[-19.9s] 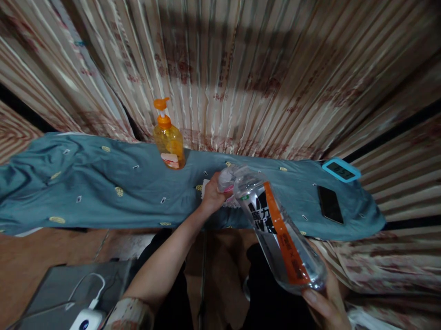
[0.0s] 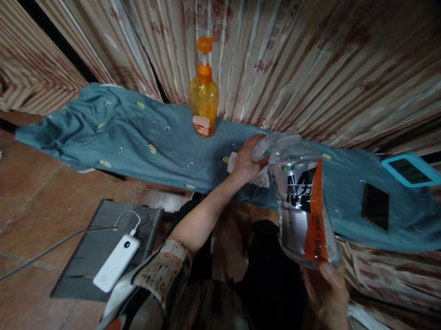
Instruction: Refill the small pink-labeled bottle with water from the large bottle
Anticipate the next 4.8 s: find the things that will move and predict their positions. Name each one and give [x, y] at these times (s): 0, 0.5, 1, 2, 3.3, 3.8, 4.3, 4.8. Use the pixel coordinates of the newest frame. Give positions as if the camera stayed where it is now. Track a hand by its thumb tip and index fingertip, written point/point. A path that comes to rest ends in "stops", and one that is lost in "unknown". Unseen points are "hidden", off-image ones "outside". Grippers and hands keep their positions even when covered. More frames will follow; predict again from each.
large clear water bottle with orange and silver label: [303, 204] hidden hidden [304, 205] [304, 209] [311, 213] [316, 216] [319, 217]

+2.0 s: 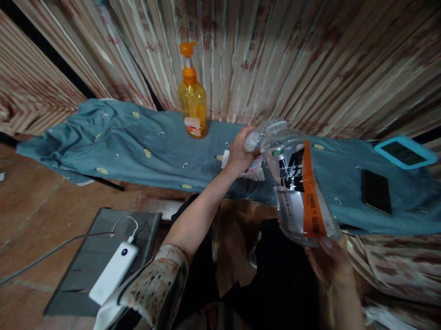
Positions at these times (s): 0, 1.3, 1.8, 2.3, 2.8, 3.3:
large clear water bottle with orange and silver label: [298, 188] [300, 194] [308, 199] [312, 200] [316, 201] [319, 202]
right hand: [313, 232]/[312, 210] [330, 245]/[325, 227] [340, 252]/[326, 223] [349, 254]/[332, 223] [362, 255]/[336, 227] [371, 259]/[344, 235]

